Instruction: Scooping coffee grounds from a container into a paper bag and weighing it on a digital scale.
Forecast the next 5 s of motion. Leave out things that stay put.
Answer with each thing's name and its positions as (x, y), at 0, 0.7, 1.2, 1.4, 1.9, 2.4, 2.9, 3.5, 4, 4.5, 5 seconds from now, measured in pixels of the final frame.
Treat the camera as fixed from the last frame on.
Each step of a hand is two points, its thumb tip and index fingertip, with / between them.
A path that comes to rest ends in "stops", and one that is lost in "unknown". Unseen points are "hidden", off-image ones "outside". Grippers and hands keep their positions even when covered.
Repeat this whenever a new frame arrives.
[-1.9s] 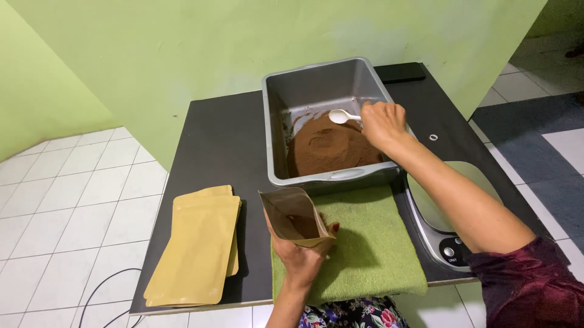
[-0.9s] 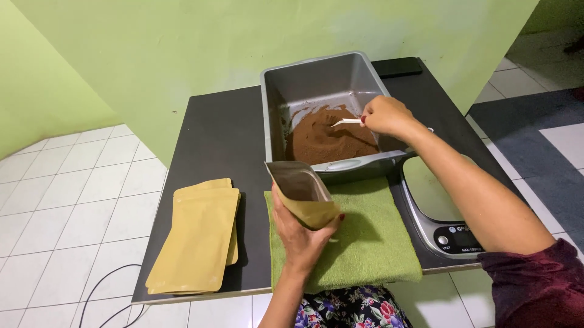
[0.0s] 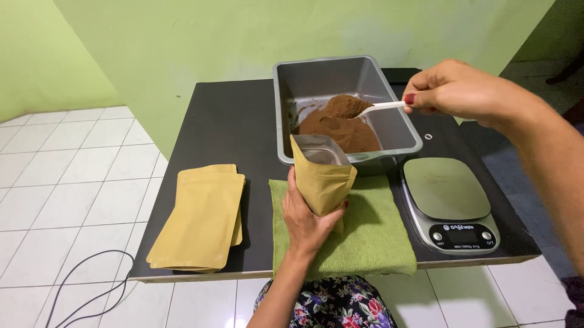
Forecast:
white plastic spoon: (378, 107) (356, 142) (385, 99) (380, 122) (358, 134) (361, 118) (381, 103) (394, 108) (359, 134) (373, 102) (358, 124)
open yellow-brown paper pouch: (323, 180) (325, 182) (323, 180) (316, 179) (315, 177) (317, 175) (319, 177) (332, 169) (331, 167) (320, 174) (318, 171)
left hand: (346, 206)/(294, 168) (347, 206)/(295, 168) (346, 206)/(295, 167) (345, 199)/(288, 168) (339, 199)/(289, 167) (340, 199)/(292, 165) (352, 204)/(283, 165) (363, 173)/(284, 136) (362, 169)/(287, 130) (354, 181)/(274, 155) (353, 181)/(276, 157)
right hand: (407, 98)/(407, 116) (388, 129)/(393, 136) (421, 91)/(425, 98) (397, 127)/(403, 122) (370, 135)/(372, 137) (381, 116)/(379, 124) (409, 99)/(407, 114) (433, 102)/(429, 117) (397, 122)/(394, 129) (396, 113)/(399, 108) (371, 124)/(371, 125)

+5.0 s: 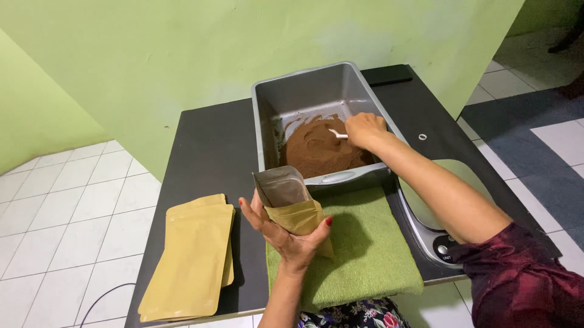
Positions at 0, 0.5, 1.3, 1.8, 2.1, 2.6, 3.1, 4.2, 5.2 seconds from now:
white plastic spoon: (342, 136) (343, 136) (348, 119) (337, 154) (320, 171) (345, 135) (332, 150) (341, 123) (314, 177)
left hand: (332, 214)/(244, 201) (334, 214)/(248, 199) (334, 215)/(257, 200) (335, 215)/(257, 199) (335, 214)/(257, 196) (325, 212)/(246, 205) (324, 214)/(241, 210) (333, 218)/(253, 202) (332, 216)/(260, 201)
right hand: (356, 135)/(357, 135) (360, 133)/(365, 142) (380, 112)/(381, 125) (369, 143)/(375, 159) (354, 154)/(358, 166) (361, 144)/(363, 141) (345, 149)/(347, 147) (365, 122)/(364, 130) (355, 162)/(358, 174)

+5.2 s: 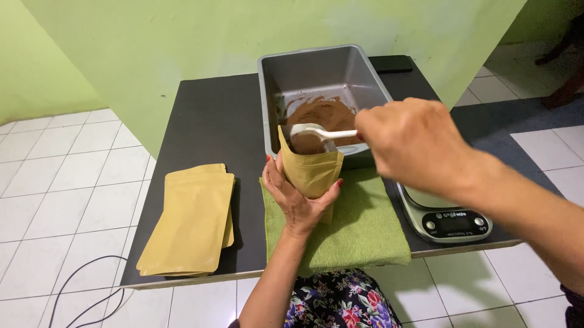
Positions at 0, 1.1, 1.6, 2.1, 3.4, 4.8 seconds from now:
white plastic spoon: (336, 135) (336, 120) (352, 118) (345, 114) (347, 123) (342, 136)
open yellow-brown paper pouch: (311, 169) (297, 170) (297, 170) (299, 171) (311, 169) (308, 166)
left hand: (341, 181)/(276, 158) (336, 178)/(259, 165) (334, 179)/(259, 165) (335, 180)/(262, 165) (339, 180)/(276, 156) (338, 180)/(272, 158)
right hand: (377, 123)/(379, 133) (348, 122)/(349, 121) (359, 125)/(365, 121) (358, 119)/(361, 121) (385, 114)/(389, 131) (356, 130)/(357, 135)

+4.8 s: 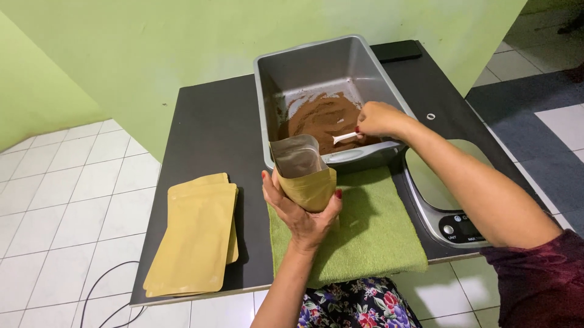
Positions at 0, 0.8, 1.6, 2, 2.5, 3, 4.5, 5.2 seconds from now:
white plastic spoon: (345, 137) (353, 97) (344, 129) (329, 146) (365, 93) (344, 97) (346, 96) (358, 107)
open yellow-brown paper pouch: (306, 179) (307, 180) (307, 181) (310, 182) (305, 181) (330, 216) (311, 184) (312, 181)
left hand: (340, 190)/(266, 174) (342, 190)/(265, 173) (339, 192)/(270, 175) (341, 192)/(272, 173) (340, 193)/(270, 175) (343, 204)/(285, 216) (340, 191)/(266, 179) (340, 190)/(276, 174)
right hand: (359, 130)/(360, 134) (381, 93)/(379, 103) (378, 118)/(388, 137) (365, 132)/(377, 142) (404, 86)/(402, 95) (358, 98)/(365, 100) (371, 91)/(371, 101) (392, 103)/(399, 115)

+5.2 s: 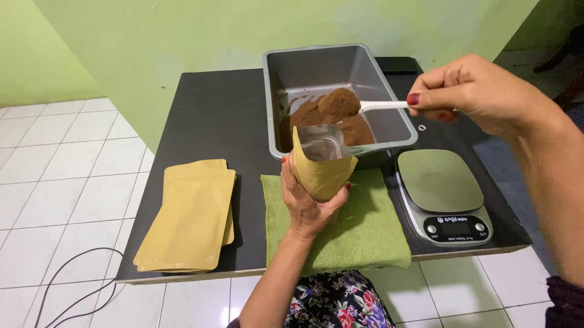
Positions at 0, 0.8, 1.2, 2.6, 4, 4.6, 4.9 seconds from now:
white plastic spoon: (376, 105) (372, 158) (377, 100) (333, 122) (360, 141) (371, 124) (358, 136)
open yellow-brown paper pouch: (322, 170) (337, 190) (331, 189) (334, 191) (325, 175) (319, 177) (319, 175)
left hand: (346, 183)/(290, 158) (365, 200)/(310, 184) (353, 203)/(301, 187) (364, 214)/(308, 188) (351, 187)/(291, 160) (315, 186)/(278, 151) (315, 186)/(284, 149)
right hand: (410, 105)/(413, 116) (422, 140)/(425, 155) (409, 101)/(401, 103) (349, 122)/(349, 131) (394, 139)/(405, 154) (398, 115)/(400, 120) (379, 126)/(380, 132)

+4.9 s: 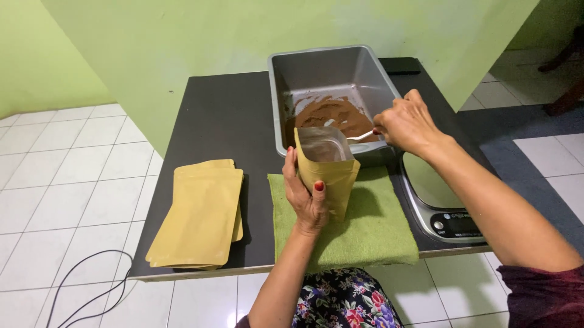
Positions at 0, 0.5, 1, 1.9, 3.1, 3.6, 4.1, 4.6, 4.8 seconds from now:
white plastic spoon: (363, 136) (381, 138) (391, 141) (405, 133) stops
open yellow-brown paper pouch: (328, 173) (326, 172) (328, 173) (331, 170) (320, 175) (444, 152) (484, 135) (499, 137) (499, 137)
left hand: (324, 183)/(292, 148) (323, 184)/(295, 148) (316, 184)/(296, 148) (319, 179)/(299, 149) (305, 190)/(298, 173) (418, 177)/(415, 180) (462, 153)/(455, 157) (419, 204)/(415, 186) (371, 219)/(373, 210)
right hand: (384, 126)/(385, 131) (394, 134)/(402, 133) (407, 137)/(408, 138) (414, 173)/(409, 177) (353, 198)/(352, 188) (481, 170)/(475, 168) (507, 151)/(502, 149) (561, 211)/(570, 196) (420, 236)/(424, 230)

